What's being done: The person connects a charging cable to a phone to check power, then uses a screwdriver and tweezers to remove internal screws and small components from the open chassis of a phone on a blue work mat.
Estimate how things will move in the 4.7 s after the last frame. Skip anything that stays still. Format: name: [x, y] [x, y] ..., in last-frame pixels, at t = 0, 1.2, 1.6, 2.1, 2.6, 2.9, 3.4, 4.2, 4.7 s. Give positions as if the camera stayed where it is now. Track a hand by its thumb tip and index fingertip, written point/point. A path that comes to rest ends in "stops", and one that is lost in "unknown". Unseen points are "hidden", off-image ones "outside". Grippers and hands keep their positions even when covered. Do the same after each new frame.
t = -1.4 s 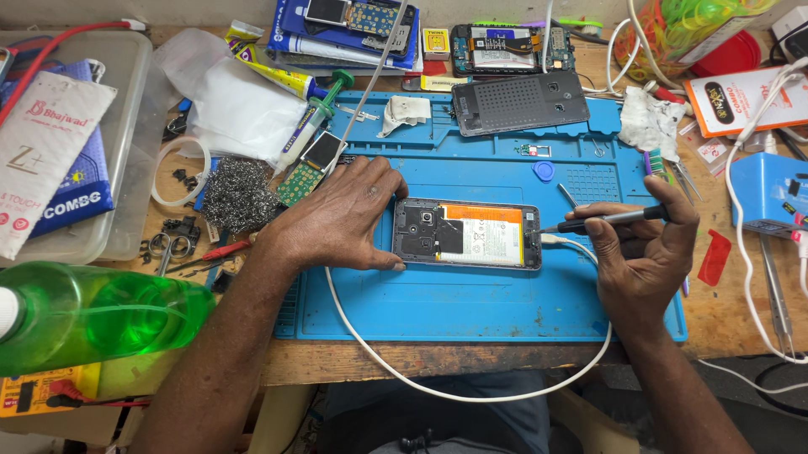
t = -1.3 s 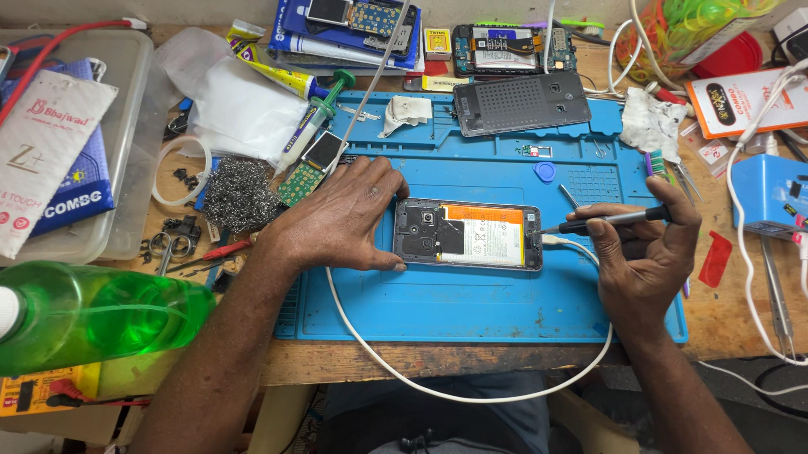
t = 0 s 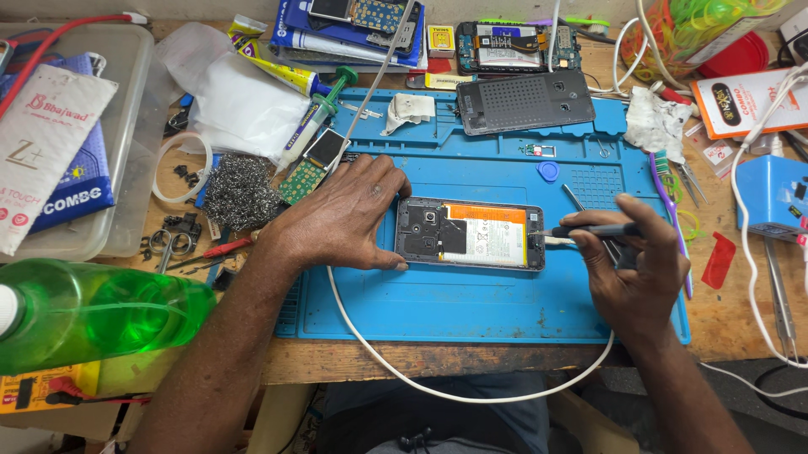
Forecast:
black and silver precision screwdriver: [593, 231] [571, 213] [576, 211] [567, 208] [575, 216] [580, 219] [581, 231] [593, 109] [617, 121]
right hand: [574, 232]/[620, 199] [560, 222]/[583, 179] [555, 218]/[578, 171] [561, 219]/[579, 164] [554, 222]/[585, 179] [553, 226]/[593, 181] [554, 240]/[588, 201] [572, 117]/[629, 57] [592, 126]/[666, 76]

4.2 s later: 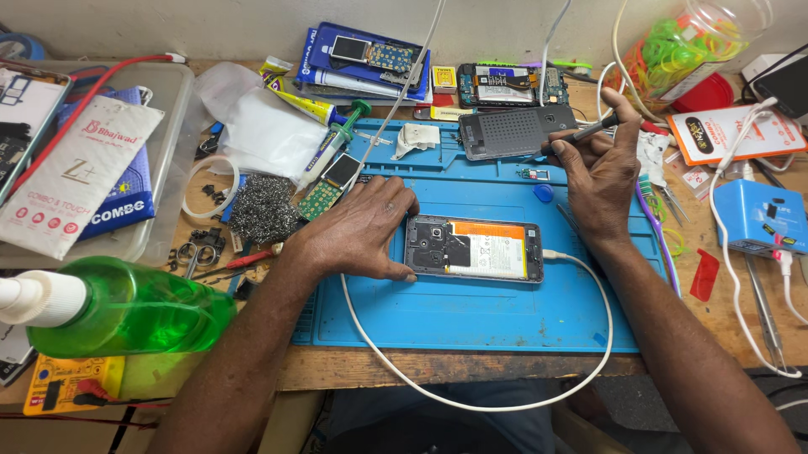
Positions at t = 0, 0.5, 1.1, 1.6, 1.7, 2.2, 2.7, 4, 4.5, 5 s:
black and silver precision screwdriver: [576, 136] [597, 146] [620, 276] [617, 276] [617, 276] [612, 278] [612, 277] [606, 282] [591, 264] [592, 264]
left hand: [405, 288]/[407, 218] [407, 286]/[409, 216] [409, 287]/[408, 214] [411, 288]/[408, 215] [410, 288]/[409, 215] [422, 287]/[433, 199] [512, 332]/[536, 270] [418, 288]/[431, 208] stops
right hand: [558, 143]/[604, 93] [575, 150]/[635, 109] [602, 278]/[660, 257] [600, 279]/[657, 258] [600, 279]/[655, 258] [596, 281]/[651, 260] [593, 281]/[649, 258] [582, 286]/[633, 259] [562, 265]/[597, 232] [564, 264]/[597, 228]

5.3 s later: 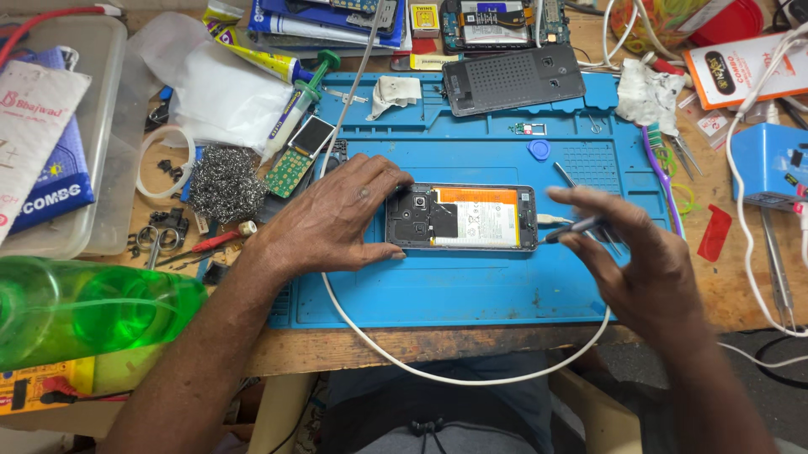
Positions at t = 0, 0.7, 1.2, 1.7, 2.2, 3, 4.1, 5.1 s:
black and silver precision screwdriver: [576, 228] [575, 230] [578, 237] [631, 220] [574, 83] [584, 110] [604, 219] [604, 218]
right hand: [564, 242]/[589, 194] [562, 242]/[585, 190] [561, 243]/[594, 197] [607, 213]/[671, 169] [561, 85]/[603, 33] [575, 112]/[623, 63] [606, 225]/[650, 182] [605, 223]/[646, 180]

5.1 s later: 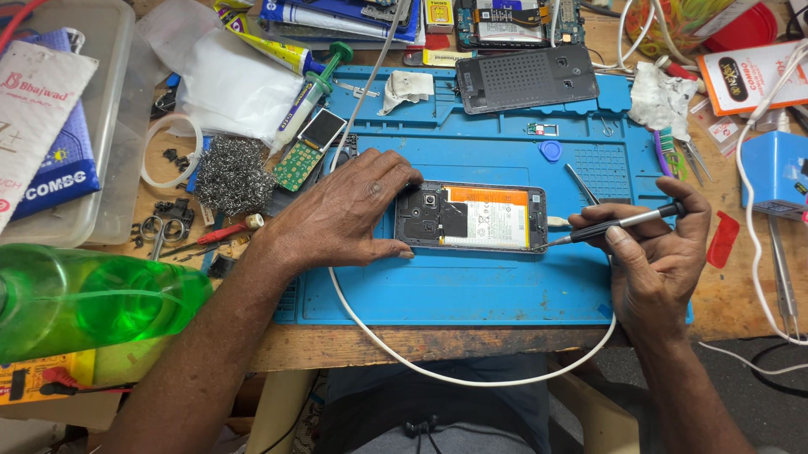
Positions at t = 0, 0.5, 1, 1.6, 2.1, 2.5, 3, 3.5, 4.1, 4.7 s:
black and silver precision screwdriver: [614, 226] [590, 250] [583, 238] [583, 227] [577, 239] [585, 227] [578, 242] [588, 238] [612, 111] [540, 171]
right hand: [615, 231]/[658, 189] [574, 256]/[621, 222] [571, 241]/[599, 199] [571, 241]/[606, 193] [563, 239]/[591, 192] [572, 241]/[607, 192] [560, 258]/[591, 210] [566, 250]/[610, 209] [596, 111]/[653, 54] [528, 175]/[575, 120]

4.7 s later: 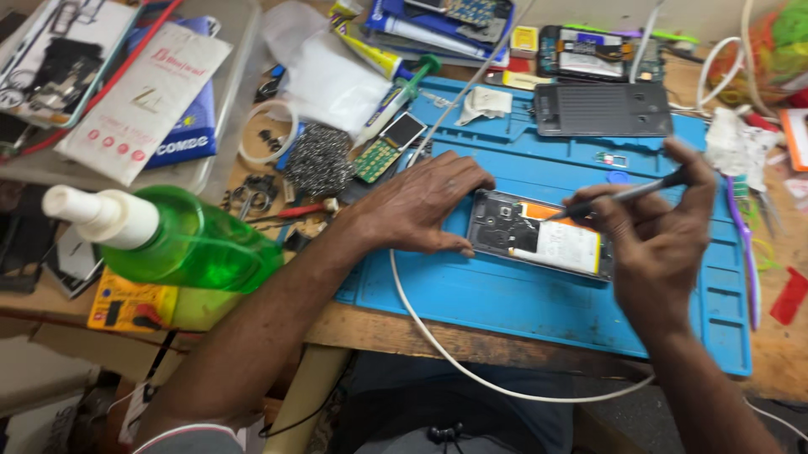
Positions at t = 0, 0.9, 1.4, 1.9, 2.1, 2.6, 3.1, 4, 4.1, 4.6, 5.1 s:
black and silver precision screwdriver: [614, 198] [539, 215] [541, 215] [541, 216] [540, 216] [540, 226] [538, 232] [507, 222] [489, 229] [482, 227] [482, 225]
left hand: [466, 262]/[488, 186] [461, 256]/[488, 188] [461, 256]/[488, 188] [461, 257]/[489, 187] [461, 255]/[488, 187] stops
right hand: [600, 200]/[656, 155] [536, 216]/[571, 168] [538, 217]/[575, 169] [539, 217]/[576, 169] [536, 219]/[576, 170] [525, 233]/[569, 186] [521, 239]/[562, 197] [479, 234]/[487, 187] stops

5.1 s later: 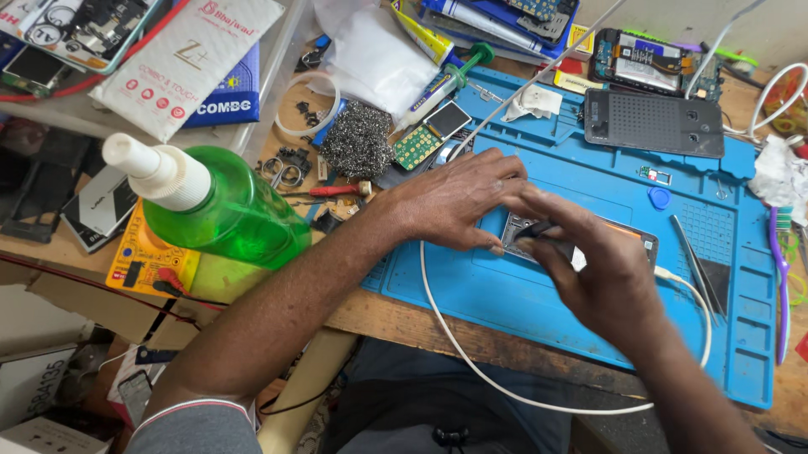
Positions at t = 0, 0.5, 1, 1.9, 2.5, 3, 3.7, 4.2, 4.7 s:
black and silver precision screwdriver: [533, 231] [538, 233] [540, 228] [736, 157] [675, 209] [632, 237] [662, 235] [653, 242] [637, 250]
left hand: [495, 255]/[534, 191] [494, 256]/[534, 195] [494, 256]/[534, 199] [502, 259]/[536, 192] [499, 252]/[537, 187] [497, 252]/[535, 187] [520, 290]/[549, 258] [528, 256]/[550, 240] [527, 242]/[542, 233]
right hand: [528, 246]/[540, 191] [530, 248]/[544, 195] [523, 247]/[535, 191] [712, 158]/[789, 110] [663, 210]/[734, 167] [622, 241]/[683, 195] [653, 232]/[733, 202] [641, 241]/[719, 210] [618, 255]/[681, 220]

